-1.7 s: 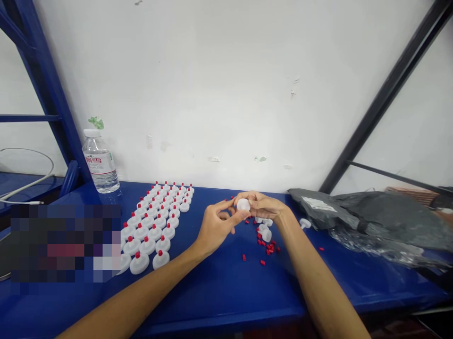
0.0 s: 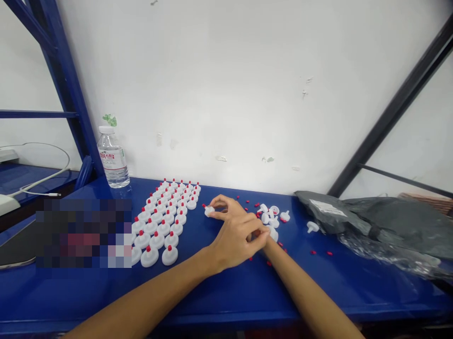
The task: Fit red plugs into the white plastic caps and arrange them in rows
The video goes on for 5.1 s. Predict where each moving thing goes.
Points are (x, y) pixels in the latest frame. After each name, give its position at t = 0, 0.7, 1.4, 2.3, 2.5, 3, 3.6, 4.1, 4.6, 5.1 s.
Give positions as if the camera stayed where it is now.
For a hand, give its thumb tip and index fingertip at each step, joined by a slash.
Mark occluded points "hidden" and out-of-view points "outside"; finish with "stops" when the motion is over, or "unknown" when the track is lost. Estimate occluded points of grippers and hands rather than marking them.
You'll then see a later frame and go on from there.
white plastic cap with red plug: (210, 211) (199, 215) (191, 212) stops
white plastic cap: hidden hidden hidden hidden hidden (275, 212) (270, 214) (250, 216) (247, 214) (246, 211)
left hand: (266, 232)/(268, 236) (263, 230)/(267, 233) (262, 231)/(265, 232) (258, 230)/(256, 233) (265, 263)/(250, 250) (252, 251)/(246, 251) (251, 235)/(250, 238) (236, 204)/(240, 204) (239, 202)/(242, 205) (239, 200)/(241, 203)
right hand: (209, 216)/(211, 206) (203, 220)/(207, 217) (202, 226)/(195, 218) (237, 191)/(235, 192) (250, 195)/(252, 200) (279, 232)/(275, 224) (267, 220)/(269, 219) (256, 218)/(250, 215) (252, 217)/(248, 213) (250, 214)/(247, 210)

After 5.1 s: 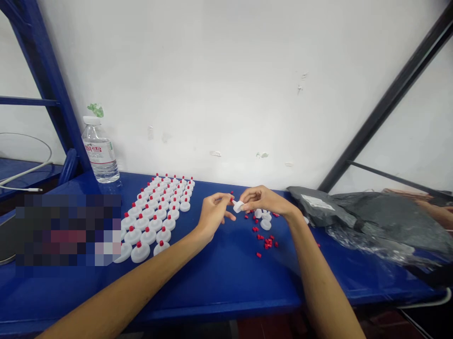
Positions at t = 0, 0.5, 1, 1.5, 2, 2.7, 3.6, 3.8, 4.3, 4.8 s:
white plastic cap: (239, 206) (240, 198) (239, 200) (238, 200) (225, 208) (204, 223) (198, 220) (200, 219) (201, 215) (199, 219)
small red plug: (232, 202) (234, 193) (233, 194) (233, 195) (222, 201) hidden hidden hidden (207, 213) (207, 212)
left hand: (232, 195)/(234, 198) (246, 200)/(236, 191) (246, 202)/(236, 191) (245, 201)/(236, 192) (250, 223)/(252, 226) (260, 245)/(258, 245) (261, 248)/(256, 250) (261, 250)/(256, 250) stops
right hand: (243, 208)/(240, 204) (244, 203)/(241, 199) (242, 204)/(242, 200) (242, 204)/(241, 200) (229, 211)/(228, 208) (207, 232)/(212, 226) (198, 229)/(199, 217) (200, 227)/(200, 216) (206, 219)/(204, 213) (208, 219)/(202, 216)

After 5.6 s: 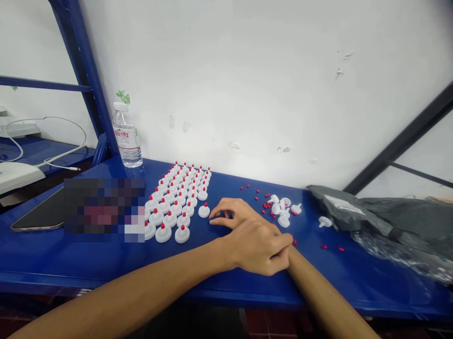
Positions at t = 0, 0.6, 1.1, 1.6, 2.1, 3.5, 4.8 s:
white plastic cap: (204, 212) (202, 204) stops
white plastic cap: hidden hidden hidden (280, 201) (281, 196) (268, 188) (267, 191)
left hand: (285, 251)/(280, 248) (285, 252)/(281, 247) (283, 247)/(278, 247) (280, 253)/(281, 246) (275, 240)/(272, 238) (261, 201)/(260, 200) (269, 202)/(260, 189)
right hand: (211, 225)/(210, 220) (213, 220)/(205, 210) (235, 195)/(231, 194) (271, 208)/(272, 199) (270, 197)/(274, 196) (264, 190)/(253, 187) (259, 184)/(259, 200)

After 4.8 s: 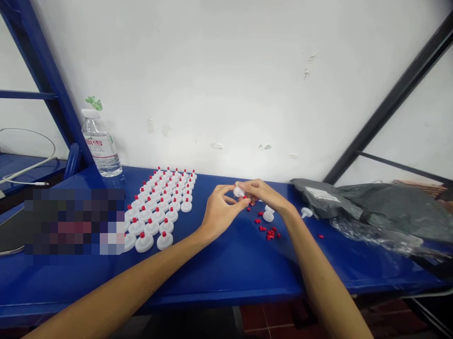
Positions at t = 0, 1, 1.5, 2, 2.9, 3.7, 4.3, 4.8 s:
white plastic cap: (239, 191) (239, 189) (230, 188) (232, 191) (184, 217) stops
small red plug: (244, 197) (244, 195) (237, 189) (232, 184) (185, 209) stops
left hand: (249, 200)/(241, 188) (248, 197)/(249, 189) (239, 186)/(237, 187) (244, 195)/(254, 221) (261, 283)/(272, 307) (258, 277)/(275, 301) (243, 211)/(248, 206) (249, 214)/(251, 211)
right hand: (238, 184)/(241, 199) (245, 176)/(246, 199) (239, 199)/(230, 182) (232, 193)/(232, 188) (200, 222)/(201, 213) (219, 201)/(211, 197) (257, 199)/(254, 194) (253, 187)/(254, 185)

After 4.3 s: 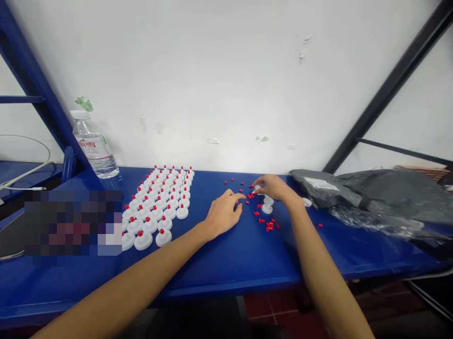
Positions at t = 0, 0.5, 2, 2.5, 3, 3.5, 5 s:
white plastic cap: (258, 188) (254, 181) (239, 185) (238, 183) (238, 183) (238, 186) (229, 191)
small red plug: (248, 202) hidden (232, 181) (232, 178) hidden hidden (225, 184)
left hand: (241, 205)/(246, 199) (247, 207)/(249, 204) (231, 178)/(233, 182) (234, 175)/(233, 179) (236, 175)/(243, 181) (239, 178)/(242, 186) (281, 265)/(275, 288)
right hand: (255, 192)/(253, 187) (251, 180)/(252, 178) (238, 179)/(236, 184) (239, 180)/(234, 178) (239, 183)/(232, 178) (238, 194)/(229, 182) (227, 197)/(225, 191)

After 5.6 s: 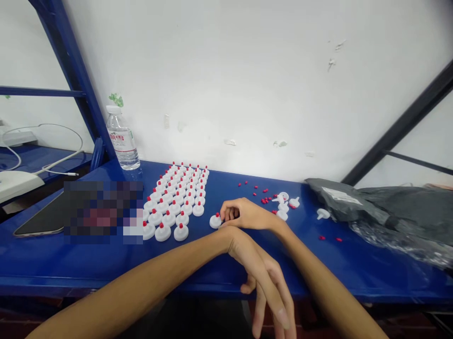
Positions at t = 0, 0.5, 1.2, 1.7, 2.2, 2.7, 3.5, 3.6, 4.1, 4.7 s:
white plastic cap: (216, 221) (208, 222) (195, 219) stops
small red plug: (217, 215) (210, 214) (196, 212) stops
white plastic cap: hidden hidden hidden (286, 193) (283, 190) (273, 194) (267, 184) (264, 183) (259, 186) (256, 190)
small red plug: hidden hidden hidden hidden (276, 225) (270, 223) (265, 203) (261, 200) (257, 195) hidden
left hand: (290, 323)/outside (274, 320)/outside (283, 323)/outside (264, 216)/(267, 218) (268, 224)/(274, 219) (267, 223)/(270, 223) (262, 205)/(265, 205) (258, 199)/(261, 199) (258, 197)/(259, 194) (259, 197)/(257, 193)
right hand: (223, 228)/(222, 221) (221, 231)/(214, 233) (234, 196)/(229, 191) (285, 193)/(285, 193) (282, 190)/(283, 191) (272, 195)/(274, 195) (269, 180)/(261, 183) (267, 180)/(259, 182) (260, 183)/(255, 183) (257, 185)/(253, 187)

